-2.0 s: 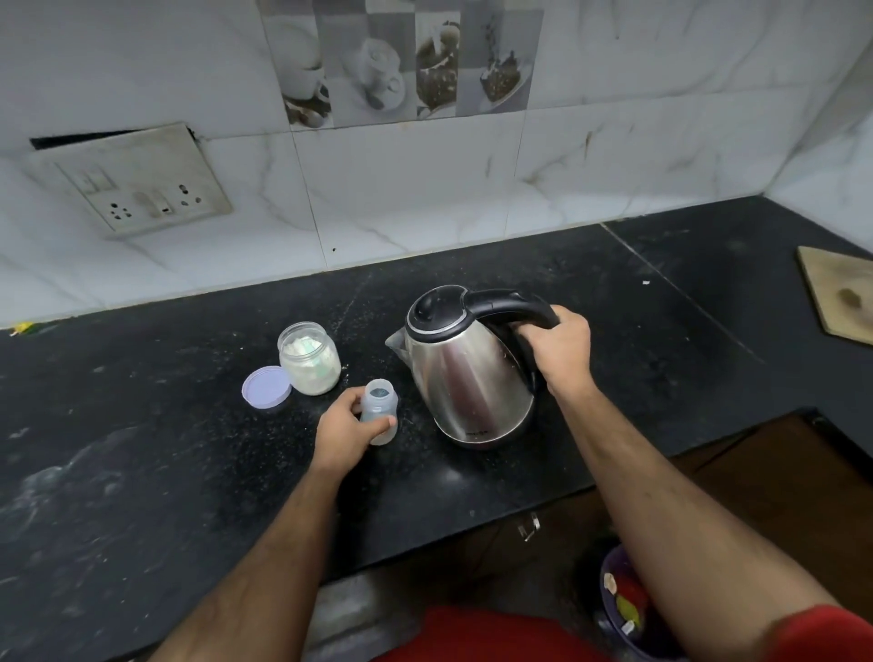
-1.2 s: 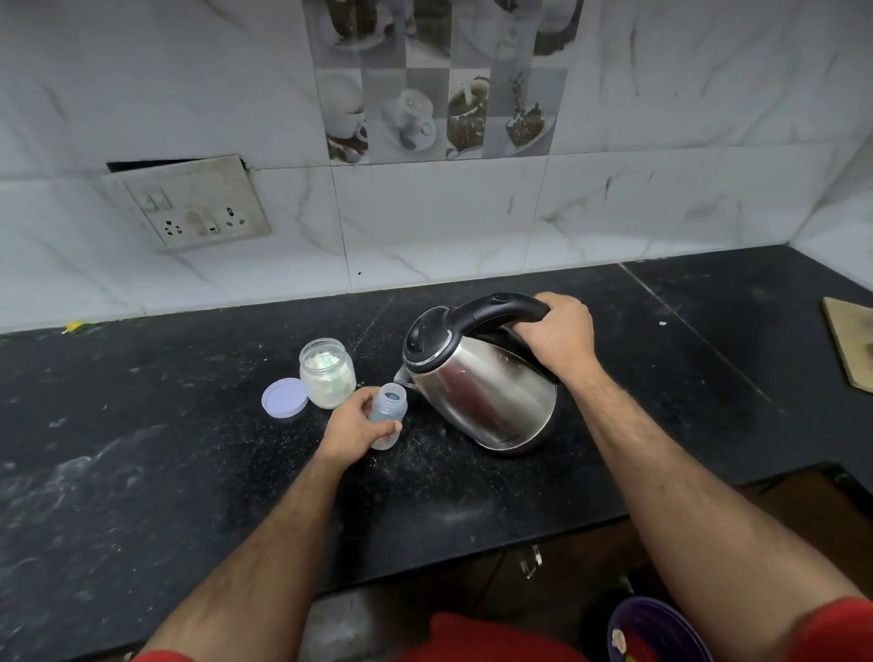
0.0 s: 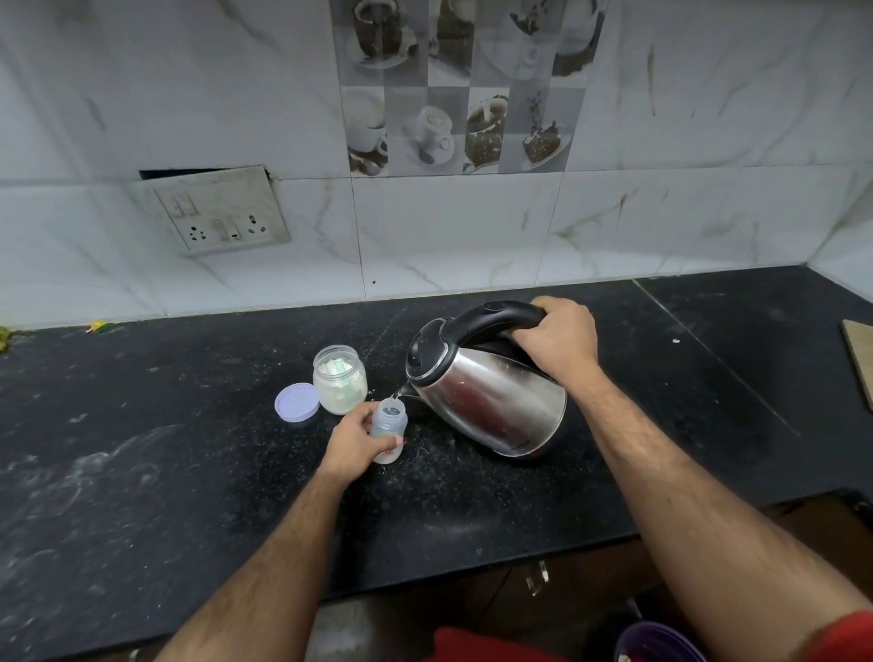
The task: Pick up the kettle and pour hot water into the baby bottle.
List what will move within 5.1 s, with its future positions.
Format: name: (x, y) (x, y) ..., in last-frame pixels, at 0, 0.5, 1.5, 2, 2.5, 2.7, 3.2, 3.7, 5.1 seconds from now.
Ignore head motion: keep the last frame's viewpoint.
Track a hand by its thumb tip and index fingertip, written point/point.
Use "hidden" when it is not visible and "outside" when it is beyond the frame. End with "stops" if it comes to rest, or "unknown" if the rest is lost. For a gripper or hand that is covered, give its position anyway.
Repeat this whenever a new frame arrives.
steel electric kettle with black handle: (487, 385) (488, 381) (491, 371) (491, 369) (490, 369) (489, 370) (490, 372) (483, 384) (438, 270)
translucent patterned baby bottle: (389, 431) (386, 433) (386, 434) (385, 435) (386, 435) (385, 436) (386, 435) (387, 433) (407, 404)
left hand: (399, 448)/(387, 412) (397, 448)/(385, 413) (398, 449)/(383, 416) (397, 450)/(383, 416) (396, 451)/(382, 417) (397, 450)/(383, 417) (397, 450)/(383, 415) (399, 448)/(384, 414) (417, 416)/(407, 387)
right hand: (508, 330)/(525, 332) (506, 327)/(525, 328) (512, 316)/(526, 313) (515, 313)/(533, 317) (515, 315)/(533, 317) (515, 314)/(532, 317) (510, 315)/(532, 319) (505, 329)/(524, 332) (485, 253)/(496, 250)

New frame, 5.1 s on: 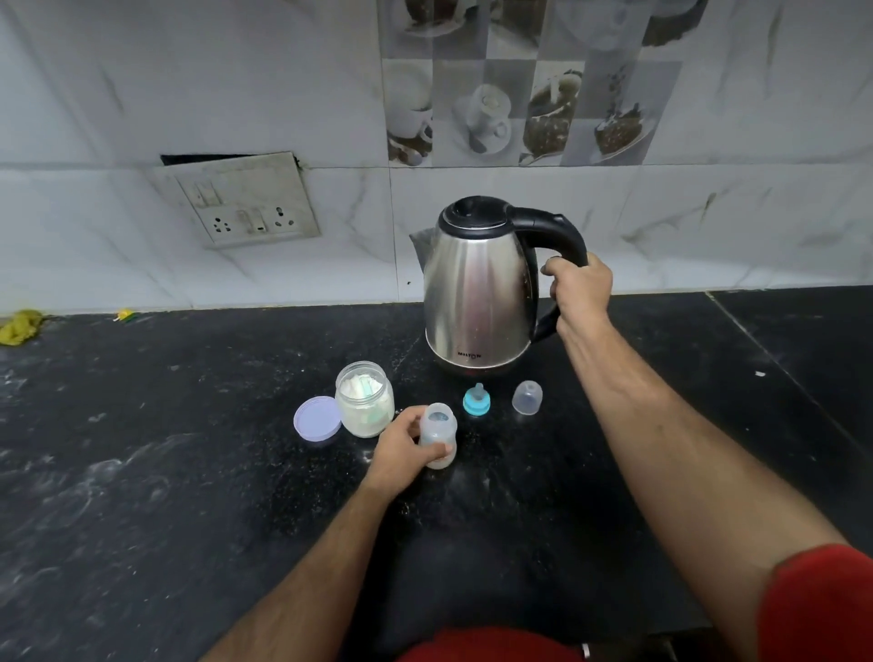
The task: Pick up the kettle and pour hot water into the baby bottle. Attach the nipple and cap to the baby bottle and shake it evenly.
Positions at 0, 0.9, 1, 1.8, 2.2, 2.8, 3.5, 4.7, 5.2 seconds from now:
steel electric kettle with black handle: (484, 287) (459, 306) stops
translucent patterned baby bottle: (438, 437) (442, 405) (441, 406) (435, 433) (432, 462) (455, 489) (450, 501) stops
bottle nipple with blue ring: (476, 400) (476, 400) (476, 400) (476, 400) (473, 398) (485, 432) (454, 474) stops
left hand: (448, 452)/(438, 416) (453, 419)/(441, 386) (453, 419)/(440, 385) (447, 449)/(435, 414) (442, 480)/(429, 441) (465, 510)/(455, 466) (462, 518)/(454, 477) (461, 519)/(453, 484) (461, 520)/(454, 485)
right hand: (543, 270)/(557, 268) (504, 296)/(509, 287) (507, 302)/(510, 292) (478, 389)/(484, 357) (479, 404)/(477, 373) (482, 448)/(482, 407) (456, 489)/(447, 464) (425, 486)/(478, 473) (429, 489)/(468, 467)

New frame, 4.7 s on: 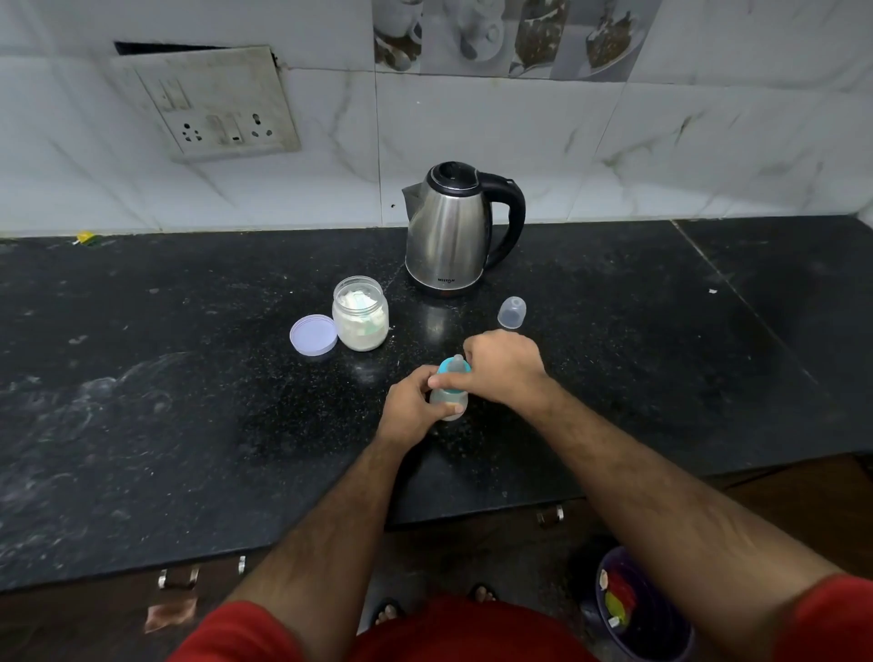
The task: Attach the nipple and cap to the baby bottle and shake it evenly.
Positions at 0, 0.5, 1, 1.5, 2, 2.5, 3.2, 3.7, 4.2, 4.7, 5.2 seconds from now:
clear plastic bottle cap: (511, 313) (511, 313) (511, 313) (511, 313) (511, 313) (511, 313) (511, 313) (511, 313) (512, 311) (507, 315) (488, 319)
left hand: (459, 413)/(452, 383) (459, 413)/(453, 383) (461, 412)/(452, 381) (459, 413)/(450, 382) (460, 411)/(453, 380) (457, 404)/(450, 381) (458, 404)/(452, 380) (466, 409)/(453, 373) (467, 401)/(451, 364) stops
right hand: (431, 380)/(477, 369) (433, 384)/(468, 365) (438, 387)/(461, 368) (451, 390)/(444, 369) (449, 395)/(444, 362) (438, 379)/(454, 361) (440, 382)/(453, 363) (496, 334)/(507, 320) (512, 317)/(521, 283) (505, 318)/(513, 297) (492, 320)/(500, 296)

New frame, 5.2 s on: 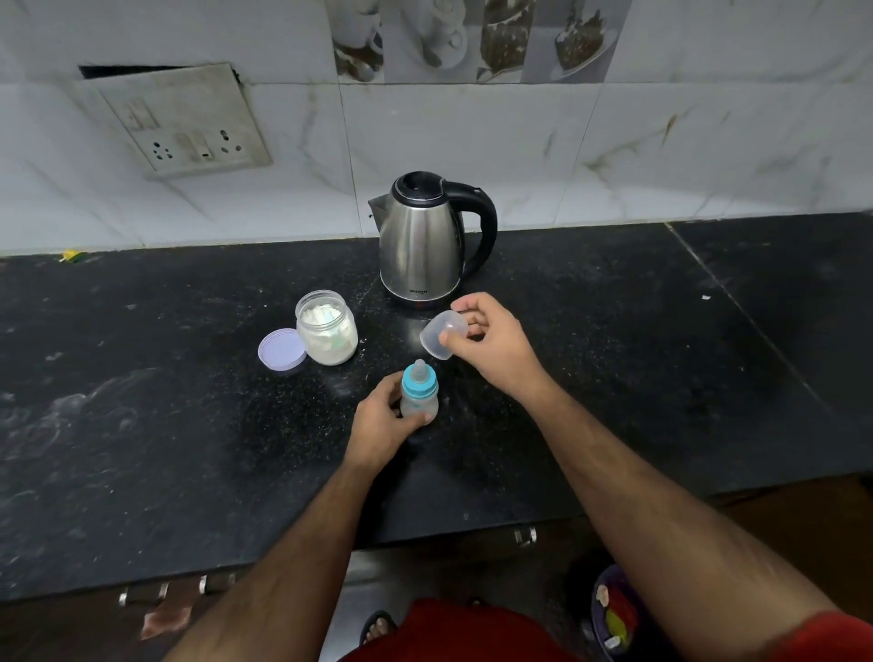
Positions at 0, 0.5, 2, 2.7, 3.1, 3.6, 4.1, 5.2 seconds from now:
translucent patterned baby bottle: (419, 403) (418, 407) (415, 404) (497, 414) (502, 415) (496, 436) (524, 407) (503, 445)
bottle nipple with blue ring: (419, 377) (420, 382) (419, 379) (511, 363) (529, 362) (520, 372) (568, 361) (535, 377)
clear plastic bottle cap: (443, 334) (421, 373) (419, 369) (514, 353) (536, 350) (527, 358) (580, 352) (545, 365)
left hand: (429, 420)/(412, 376) (418, 416)/(406, 382) (397, 481)/(385, 445) (404, 475)/(367, 429) stops
right hand: (444, 336)/(453, 311) (421, 386)/(416, 353) (408, 410)/(422, 371) (497, 400)/(538, 331) (515, 395)/(555, 328) (510, 408)/(541, 338) (551, 392)/(580, 340) (529, 414)/(550, 348)

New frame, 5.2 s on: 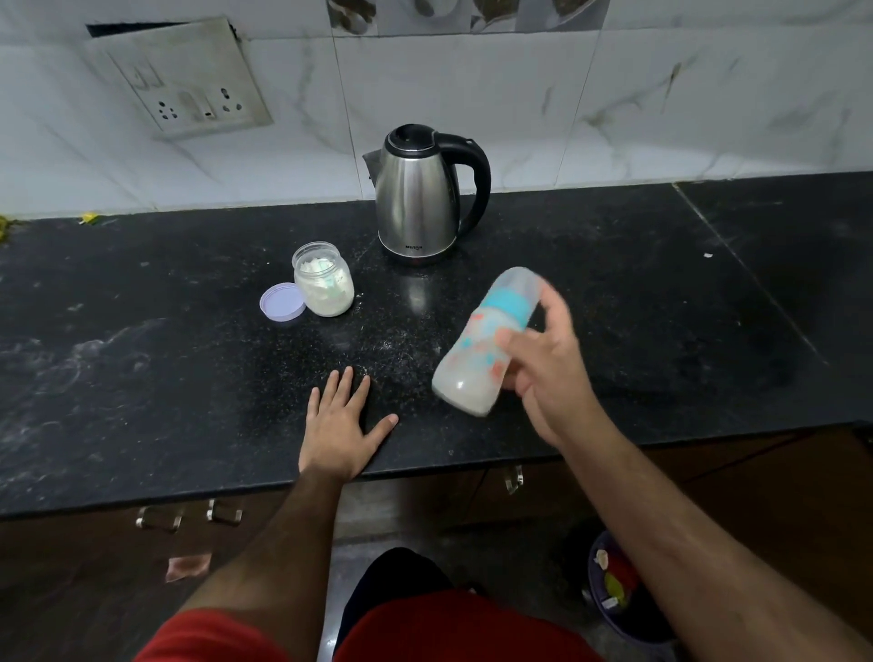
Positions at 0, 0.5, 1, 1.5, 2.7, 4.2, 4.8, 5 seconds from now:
translucent patterned baby bottle: (476, 367) (488, 344) (463, 373) (492, 342) (470, 376) (475, 397) (465, 377) (473, 370)
bottle nipple with blue ring: (507, 302) (527, 292) (492, 307) (529, 289) (495, 307) (493, 327) (497, 312) (501, 305)
clear plastic bottle cap: (516, 289) (536, 281) (497, 293) (536, 279) (501, 291) (495, 312) (504, 298) (508, 292)
right hand: (497, 333)/(525, 278) (512, 317)/(540, 271) (481, 339)/(505, 280) (514, 314)/(537, 271) (487, 338)/(507, 279) (492, 357)/(499, 299) (486, 346)/(504, 290) (493, 338)/(512, 280)

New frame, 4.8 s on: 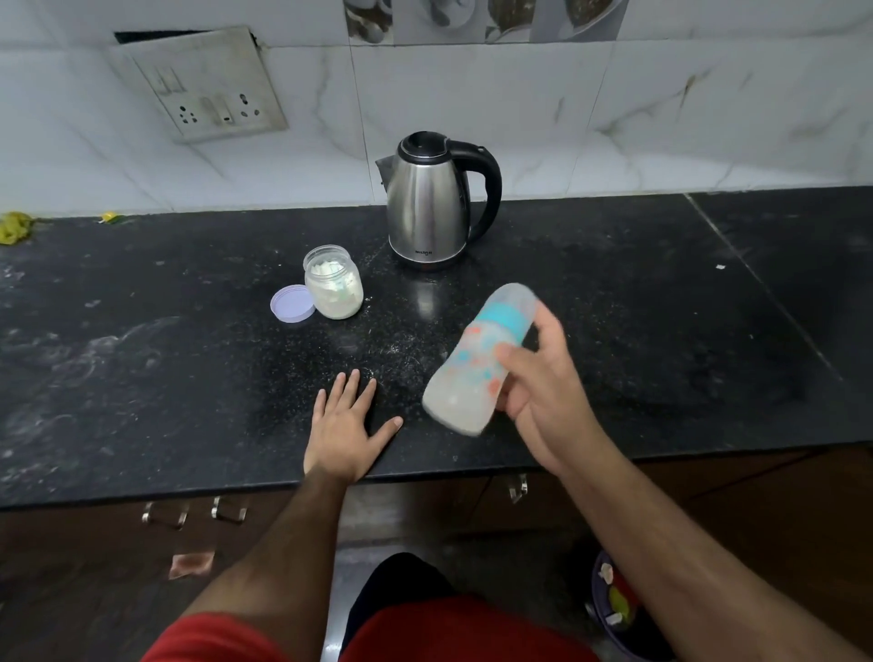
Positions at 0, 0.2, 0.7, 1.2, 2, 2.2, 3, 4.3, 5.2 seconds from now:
translucent patterned baby bottle: (471, 382) (479, 376) (464, 400) (485, 383) (503, 347) (478, 391) (491, 363) (487, 398) (490, 384)
bottle nipple with blue ring: (505, 318) (509, 312) (491, 332) (512, 318) (549, 299) (503, 324) (523, 303) (513, 337) (508, 340)
clear plastic bottle cap: (511, 304) (516, 298) (496, 316) (517, 305) (560, 289) (510, 309) (532, 290) (518, 323) (515, 322)
left hand: (396, 416)/(369, 378) (397, 415)/(369, 377) (396, 416)/(368, 378) (397, 415)/(369, 377) (397, 415)/(369, 378) (397, 414)/(368, 377) (397, 414)/(369, 379) (396, 415)/(368, 378) (408, 388)/(404, 374)
right hand: (493, 352)/(512, 297) (500, 345)/(520, 287) (481, 368)/(502, 303) (501, 347)/(523, 293) (529, 324)/(555, 284) (496, 354)/(516, 296) (516, 330)/(532, 281) (503, 362)/(524, 312) (496, 378)/(508, 325)

